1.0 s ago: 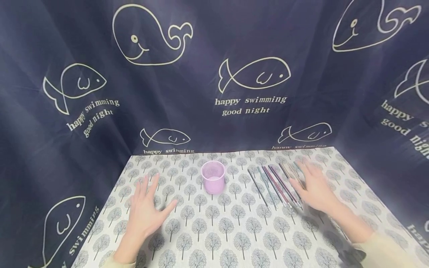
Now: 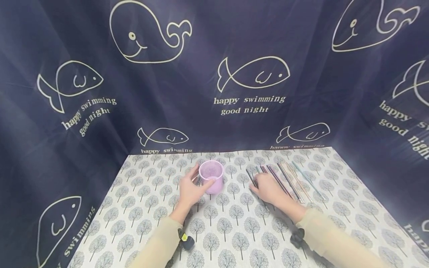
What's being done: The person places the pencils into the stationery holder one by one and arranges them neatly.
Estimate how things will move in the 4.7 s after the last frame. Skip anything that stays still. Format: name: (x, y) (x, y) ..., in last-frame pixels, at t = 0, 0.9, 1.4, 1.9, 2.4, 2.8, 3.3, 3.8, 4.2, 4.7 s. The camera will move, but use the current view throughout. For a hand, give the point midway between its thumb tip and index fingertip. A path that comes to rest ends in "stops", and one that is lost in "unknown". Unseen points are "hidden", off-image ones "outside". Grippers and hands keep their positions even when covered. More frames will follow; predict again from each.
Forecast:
black pencil: (256, 187) (237, 152) (210, 150) (205, 166) (203, 169) stops
right hand: (256, 185) (241, 150) (213, 149) (207, 164) (206, 169) (209, 169) (246, 151) (266, 164) (267, 176) (267, 185)

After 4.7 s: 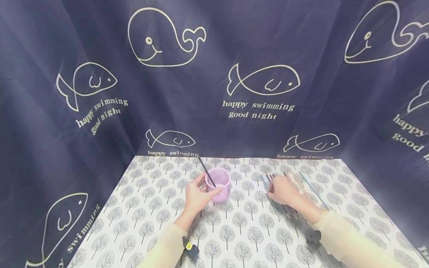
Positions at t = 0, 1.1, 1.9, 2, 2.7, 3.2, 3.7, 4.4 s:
teal pencil: (271, 196) (260, 163) (224, 153) (221, 154) (211, 168) (211, 170) stops
right hand: (273, 194) (265, 161) (228, 151) (225, 153) (216, 169) (215, 173) (215, 175) (230, 162)

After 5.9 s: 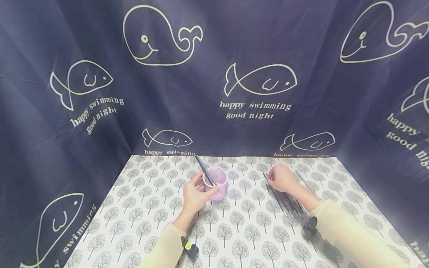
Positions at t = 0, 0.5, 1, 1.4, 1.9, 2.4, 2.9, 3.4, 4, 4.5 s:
dark blue pencil: (274, 193) (274, 193) (274, 192) (270, 182) (250, 155) (229, 146) (216, 162) (214, 168) (210, 170) (209, 171)
right hand: (273, 181) (274, 188) (277, 187) (272, 175) (254, 149) (234, 143) (219, 157) (216, 164) (213, 167) (230, 157)

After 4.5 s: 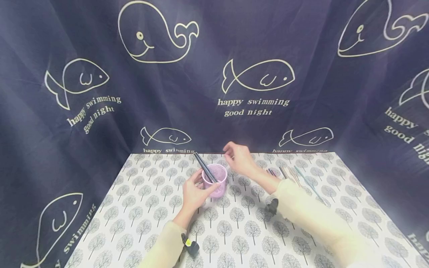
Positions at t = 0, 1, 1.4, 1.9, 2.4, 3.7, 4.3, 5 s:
red pencil: (279, 188) (279, 188) (279, 188) (278, 188) (271, 175) (224, 149) (215, 161) (211, 164)
right hand: (229, 154) (273, 156) (280, 174) (279, 183) (272, 168) (227, 147) (218, 159) (214, 163)

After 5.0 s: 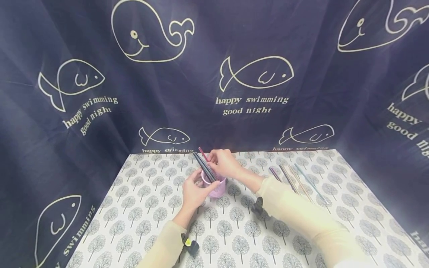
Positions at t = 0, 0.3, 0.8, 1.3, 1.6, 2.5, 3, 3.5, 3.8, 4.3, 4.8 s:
dark purple pencil: (284, 186) (284, 186) (284, 186) (284, 186) (284, 186) (284, 186) (283, 186) (280, 185) (275, 172) (259, 152) (238, 144)
right hand: (212, 163) (212, 163) (219, 158) (249, 146) (265, 149) (278, 171) (281, 178) (279, 175) (275, 162) (263, 143) (243, 138)

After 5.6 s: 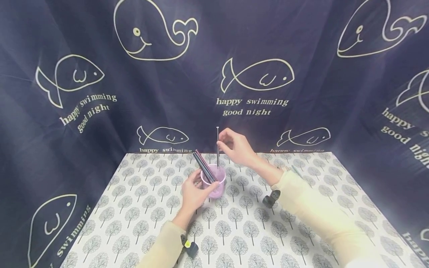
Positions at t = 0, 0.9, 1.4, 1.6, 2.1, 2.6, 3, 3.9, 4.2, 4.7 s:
dark purple pencil: (218, 148) (213, 163) (210, 165) stops
right hand: (222, 142) (215, 158) (211, 161) (211, 161) (225, 151) (253, 143) (267, 146) (283, 173) (283, 179) (278, 170)

